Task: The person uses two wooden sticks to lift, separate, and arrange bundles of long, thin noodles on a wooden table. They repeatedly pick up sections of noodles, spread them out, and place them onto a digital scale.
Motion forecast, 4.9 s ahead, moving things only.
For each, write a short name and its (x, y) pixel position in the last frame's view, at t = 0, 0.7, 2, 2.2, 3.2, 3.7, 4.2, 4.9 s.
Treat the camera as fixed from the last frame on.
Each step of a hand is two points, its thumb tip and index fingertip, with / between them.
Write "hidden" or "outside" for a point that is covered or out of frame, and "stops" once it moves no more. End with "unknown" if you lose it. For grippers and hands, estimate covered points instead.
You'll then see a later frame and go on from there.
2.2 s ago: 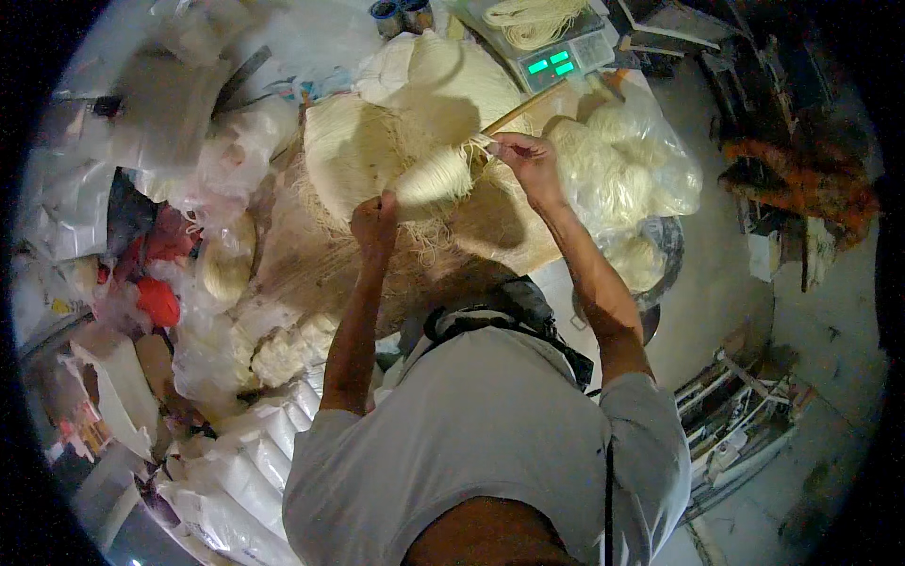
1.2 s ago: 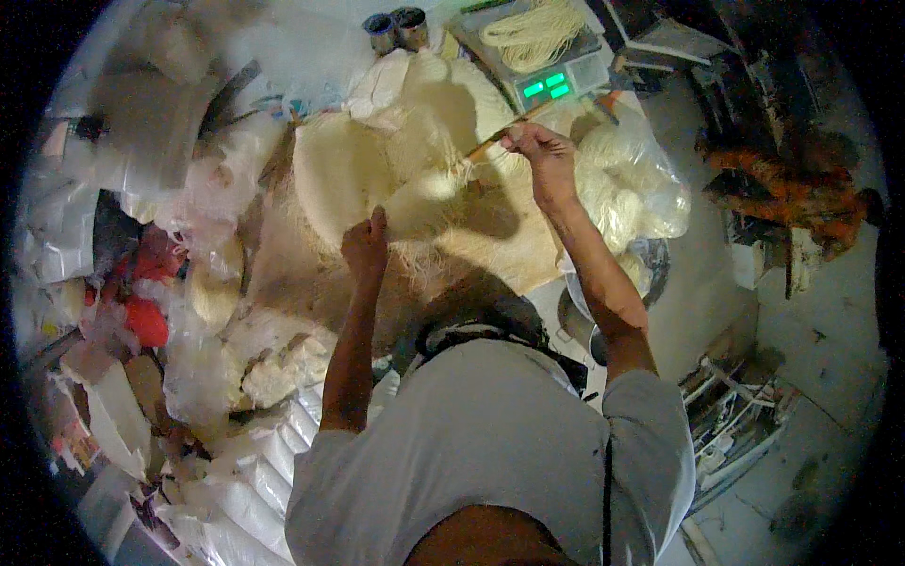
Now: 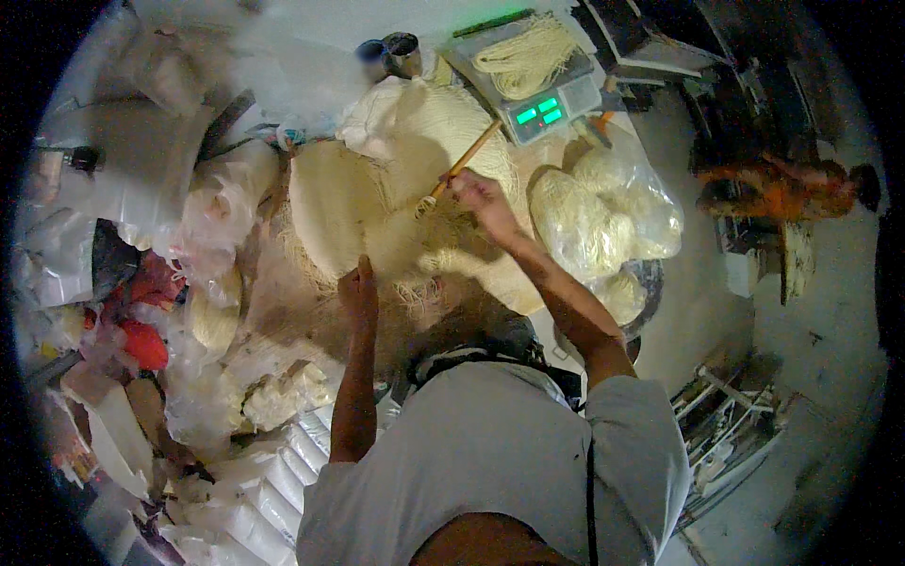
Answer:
wooden stick draped with noodles: (407, 229) (423, 237) (413, 236) (407, 252) (384, 255) (403, 234) (435, 234) (425, 237)
bunch of pale noodles: hidden (451, 232) (461, 213) (477, 202) (523, 52) (532, 51) stops
left hand: (364, 257)/(368, 286) (377, 268)/(374, 282) (373, 259)/(370, 282) (362, 266)/(360, 282) (345, 286)/(360, 295) (368, 266)/(362, 273) (388, 264)/(380, 274) (377, 267)/(379, 281)
right hand: (452, 188)/(446, 187) (453, 224)/(459, 223) (468, 209)/(471, 201) (501, 172)/(503, 176) (486, 82)/(490, 74) (459, 195)/(453, 183) (478, 225)/(475, 219) (496, 178)/(493, 177)

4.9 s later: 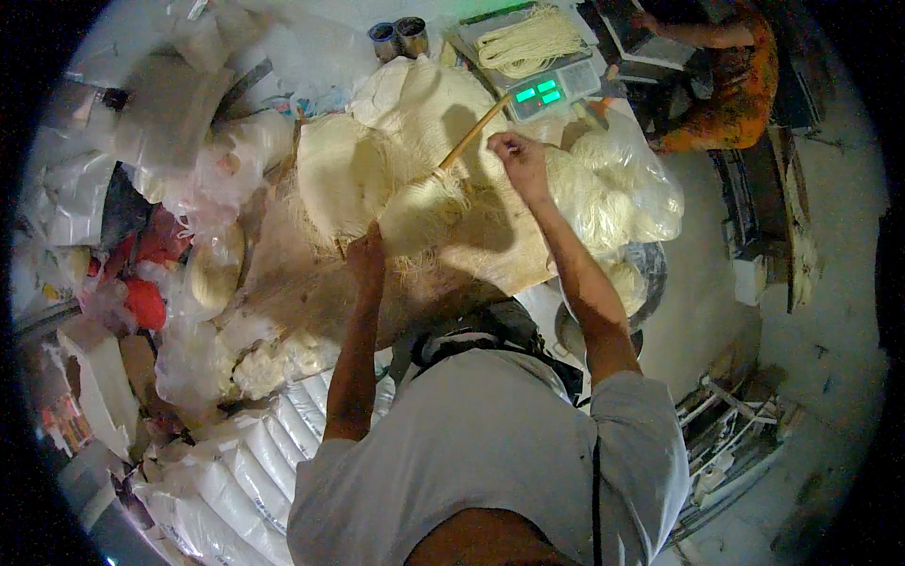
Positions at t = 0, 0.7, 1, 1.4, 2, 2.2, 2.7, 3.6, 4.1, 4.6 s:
wooden stick draped with noodles: (424, 201) (403, 199) (406, 194) (405, 195) (404, 197) (404, 198) (407, 210) (404, 208) (402, 208) (413, 198)
left hand: (375, 224)/(377, 242) (366, 219)/(370, 244) (367, 214)/(374, 242) (368, 213)/(377, 240) (367, 216)/(377, 242) (369, 219)/(374, 249) (372, 234)/(377, 262) (366, 231)/(379, 253) (370, 230)/(371, 255) (375, 223)/(377, 248)
right hand: (493, 143)/(491, 143) (492, 70)/(491, 63) (493, 67)/(493, 62) (493, 55)/(496, 50) (493, 38)/(498, 35) (501, 15)/(503, 12) (473, 45)/(467, 43) (439, 176)/(439, 168) (412, 199)/(414, 187) (439, 162)/(441, 153)

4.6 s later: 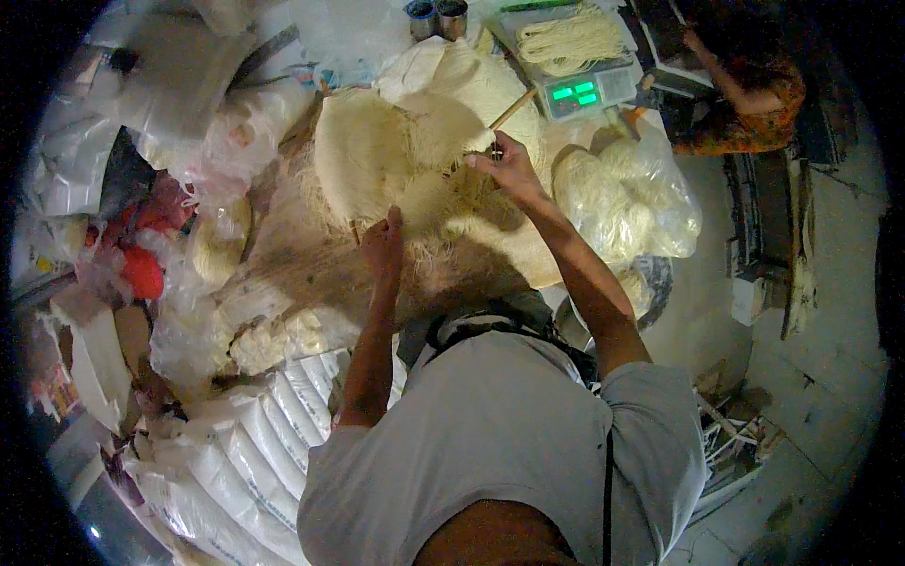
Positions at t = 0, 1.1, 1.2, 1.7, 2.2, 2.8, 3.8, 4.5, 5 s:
wooden stick draped with noodles: (436, 187) (436, 199) (435, 197) (391, 221) (379, 221) (403, 206) (438, 196) (431, 194) (390, 202)
bunch of pale noodles: (478, 143) (479, 157) (473, 156) (550, 76) (597, 33) (565, 34) stops
few thin noodle strands: hidden hidden hidden hidden hidden hidden (462, 171) (488, 142) (650, 28)
left hand: (395, 209)/(393, 234) (397, 213)/(392, 238) (396, 217)/(388, 236) (358, 244)/(365, 243) (354, 249)/(364, 247) (371, 232)/(379, 248) (396, 216)/(396, 241) (390, 209)/(392, 234) (354, 221)/(372, 231)
right hand: (471, 154)/(473, 144) (483, 164)/(479, 164) (477, 166)/(474, 166) (599, 43)/(608, 46) outside (506, 49)/(513, 42) (474, 175)/(464, 178) (507, 141)/(501, 136) (677, 8)/(672, 5)

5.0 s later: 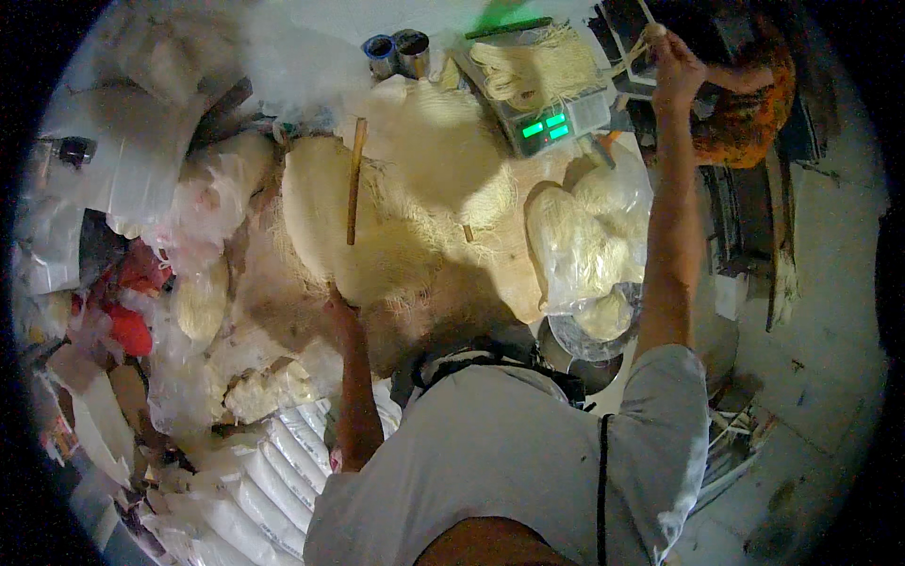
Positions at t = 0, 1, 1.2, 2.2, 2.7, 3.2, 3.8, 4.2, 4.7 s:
wooden stick draped with noodles: (362, 259) (384, 253) (390, 253) (406, 255) (408, 255) (409, 257) (365, 263) (352, 266) (376, 257)
bunch of pale noodles: hidden hidden hidden (443, 232) (463, 212) (463, 219) (543, 123) (569, 50) (542, 69)
left hand: (329, 284)/(348, 290) (351, 273)/(360, 295) (362, 277)/(372, 293) (373, 271)/(375, 293) (378, 276)/(374, 290) (378, 275)/(373, 290) (340, 294)/(348, 285) (330, 303)/(342, 294) (339, 291)/(356, 297)
right hand: (658, 35)/(652, 30) (407, 226)/(408, 215) (402, 238)/(408, 231) (447, 221)/(447, 216) (468, 205)/(467, 199) (470, 215)/(463, 202) (586, 71)/(584, 77) (593, 3)/(608, 12) (499, 120)/(502, 104)

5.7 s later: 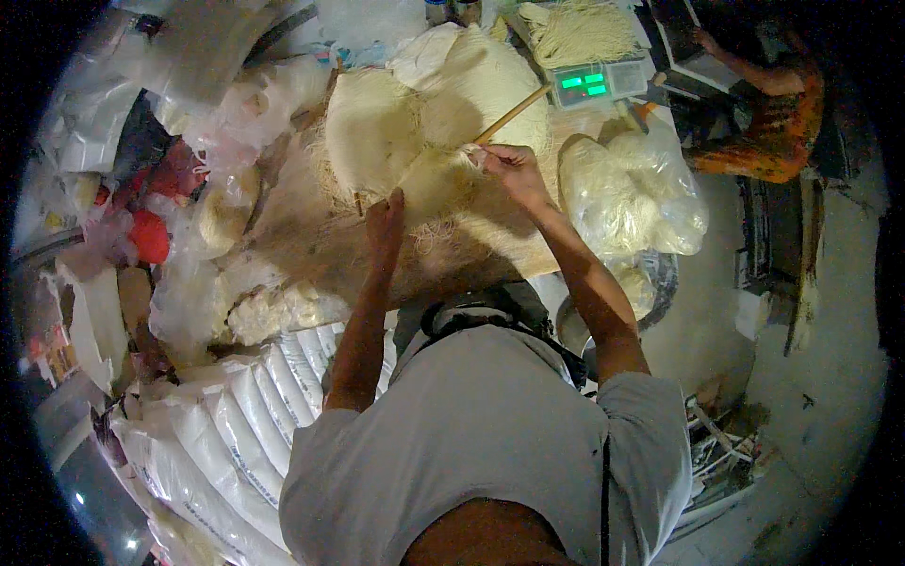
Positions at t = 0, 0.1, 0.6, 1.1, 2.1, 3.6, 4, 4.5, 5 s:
wooden stick draped with noodles: (441, 173) (441, 173) (441, 171) (443, 165) (412, 179) (436, 177) stops
left hand: (401, 196)/(396, 215) (400, 193)/(399, 214) (401, 187)/(403, 212) (404, 183)/(401, 206) (367, 204)/(375, 211) (410, 201)/(404, 222) (410, 195)/(407, 220) (411, 194)/(403, 214) (410, 188)/(406, 212)
right hand: (481, 160)/(474, 150) (484, 161)/(479, 152) (487, 151)/(483, 144) (498, 138)/(494, 133) (596, 12)/(600, 7) (458, 169)/(457, 160) (480, 155)/(477, 144) (471, 160)/(468, 154) (461, 172)/(461, 169)

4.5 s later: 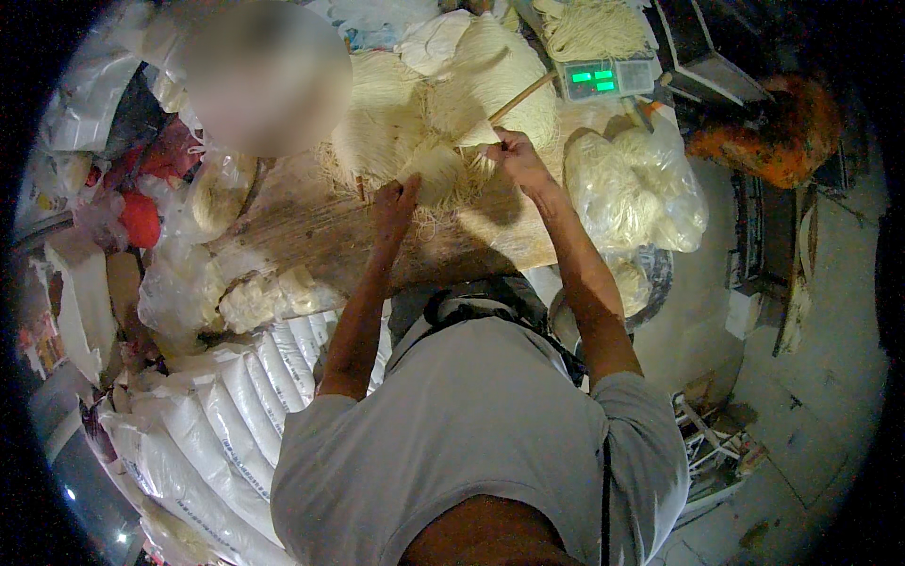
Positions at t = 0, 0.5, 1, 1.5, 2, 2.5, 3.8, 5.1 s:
wooden stick draped with noodles: (445, 164) (444, 163) (444, 159) (439, 161) (425, 176) (379, 191) (423, 165) (440, 167)
bunch of pale noodles: (475, 133) (470, 137) (473, 120) (476, 132) (505, 128) (621, 41) (598, 32) (598, 32)
left hand: (419, 178)/(409, 199) (418, 172)/(411, 197) (414, 173)/(404, 195) (411, 177)/(402, 203) (392, 184)/(379, 200) (352, 201)/(373, 187) (384, 174)/(389, 197) (402, 169)/(402, 195)
right hand: (481, 148)/(478, 142) (470, 159)/(469, 156) (477, 142)/(473, 131) (484, 146)/(486, 143) (527, 105)/(524, 111) (694, 10)/(688, 20) (449, 152)/(448, 140) (472, 153)/(470, 142)

